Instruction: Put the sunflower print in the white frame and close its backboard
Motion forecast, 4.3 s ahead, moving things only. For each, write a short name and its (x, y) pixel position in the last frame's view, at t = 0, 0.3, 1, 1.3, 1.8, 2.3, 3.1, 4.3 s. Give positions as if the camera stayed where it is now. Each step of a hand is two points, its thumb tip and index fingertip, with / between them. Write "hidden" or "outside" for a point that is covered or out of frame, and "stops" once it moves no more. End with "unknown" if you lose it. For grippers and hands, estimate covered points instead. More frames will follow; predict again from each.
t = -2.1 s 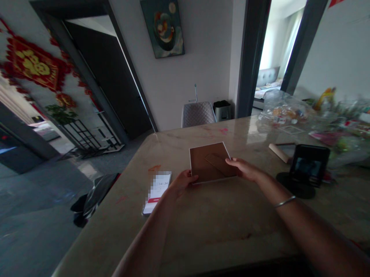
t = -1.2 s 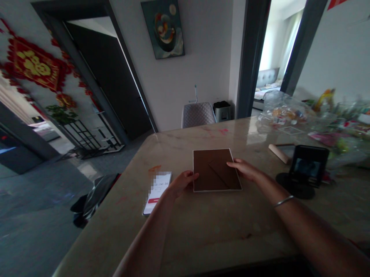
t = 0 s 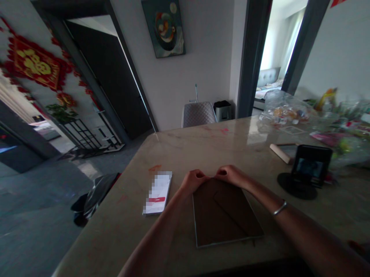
white picture frame: (223, 211) (220, 198) (209, 172) (213, 168) stops
brown backboard: (223, 211) (220, 198) (209, 172) (213, 168) (210, 171) (212, 172) stops
left hand: (209, 178)/(205, 179) (203, 169)/(202, 171) unknown
right hand: (215, 177)/(216, 178) (218, 169)/(220, 171) (221, 167)/(221, 166) (223, 164)/(223, 158) (218, 178)/(221, 157) (220, 175)/(221, 160) (232, 160)/(229, 143) (223, 168)/(222, 161)

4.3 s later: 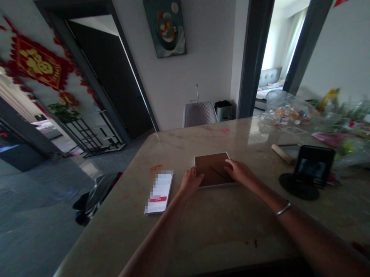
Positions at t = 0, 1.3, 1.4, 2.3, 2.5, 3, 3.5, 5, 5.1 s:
white picture frame: (214, 170) (230, 170) (229, 170) (215, 177) stops
left hand: (202, 175)/(197, 167) (212, 180)/(212, 172) (211, 181)/(210, 172) (196, 161)/(196, 174) (195, 160)/(198, 179) (199, 164)/(198, 183) (196, 166)/(194, 178) (198, 176)/(194, 168) (197, 176)/(194, 167)

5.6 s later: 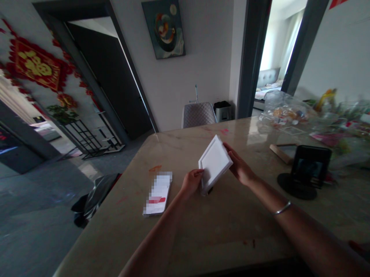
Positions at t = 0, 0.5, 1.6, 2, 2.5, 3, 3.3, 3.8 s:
white picture frame: (214, 164) (210, 172) (212, 175) (213, 172) (213, 172) (213, 170) (213, 171) (206, 184)
brown backboard: hidden (210, 171) (211, 173) (213, 171) (213, 170) (213, 169) (213, 170) (207, 183)
left hand: (203, 174)/(204, 171) (195, 167)/(203, 168) (194, 166)/(202, 167) (196, 169)/(203, 168) (196, 168)/(203, 167) (193, 167)/(201, 165) (193, 167)/(201, 166) (186, 165)/(192, 166)
right hand: (227, 153)/(222, 144) (213, 176)/(210, 164) (216, 174)/(211, 170) (217, 172)/(213, 169) (217, 171)/(213, 168) (217, 171)/(213, 167) (217, 172)/(213, 169) (212, 182)/(207, 177)

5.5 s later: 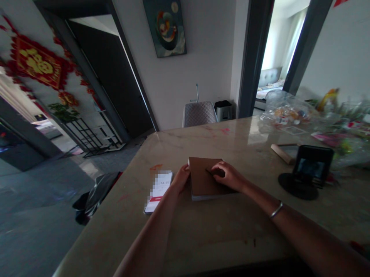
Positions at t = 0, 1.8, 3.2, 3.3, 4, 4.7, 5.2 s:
brown backboard: (210, 176) (228, 167) (244, 150) (244, 151) (236, 153) stops
left hand: (197, 168)/(200, 165) (192, 167)/(191, 164) (191, 170)/(191, 166) (191, 171)/(191, 166) (191, 172)/(192, 165) (191, 173)/(197, 167) (196, 172)/(195, 165)
right hand: (215, 177)/(211, 171) (222, 184)/(219, 166) (249, 153)/(251, 150) (250, 154)/(256, 149) (229, 160)/(228, 154) (218, 171)/(215, 167) (217, 171)/(216, 161)

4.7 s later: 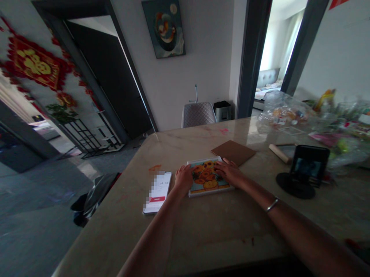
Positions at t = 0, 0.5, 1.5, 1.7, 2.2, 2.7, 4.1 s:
sunflower print: (208, 175) (206, 177) (206, 172) (207, 171) (208, 167) (210, 155) (201, 169)
left hand: (190, 174)/(195, 167) (195, 173)/(193, 166) (199, 176)/(194, 167) (199, 176)/(194, 167) (197, 171)/(196, 164) (201, 166)/(205, 160) (183, 166)/(183, 165)
right hand: (216, 171)/(213, 167) (215, 172)/(214, 161) (213, 170)/(212, 155) (215, 167)/(218, 148) (220, 161)/(218, 158) (228, 153)/(219, 150) (215, 167)/(217, 170)

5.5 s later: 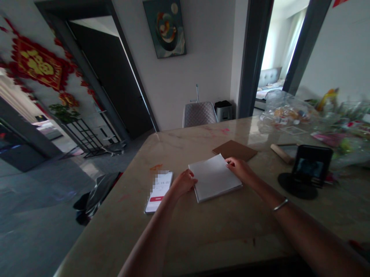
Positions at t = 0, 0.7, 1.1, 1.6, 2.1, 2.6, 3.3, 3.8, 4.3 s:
white picture frame: (213, 179) (212, 179) (211, 178) (210, 178) (210, 178) (209, 178) (209, 178) (209, 178) (205, 171)
sunflower print: (213, 177) (212, 178) (211, 177) (210, 177) (210, 177) (209, 177) (209, 177) (209, 176) (205, 170)
left hand: (196, 181)/(195, 178) (191, 178)/(195, 172) (189, 177)/(194, 172) (199, 170)/(199, 161) (198, 170)/(195, 163) (195, 172)/(192, 163) (203, 194)/(195, 171) (195, 195)/(191, 173) (195, 183)/(189, 172)
right hand: (227, 165)/(224, 162) (226, 167)/(225, 171) (224, 170)/(222, 169) (211, 169)/(208, 161) (212, 167)/(213, 159) (218, 168)/(215, 160) (220, 191)/(213, 169) (227, 191)/(219, 167) (230, 165)/(236, 154)

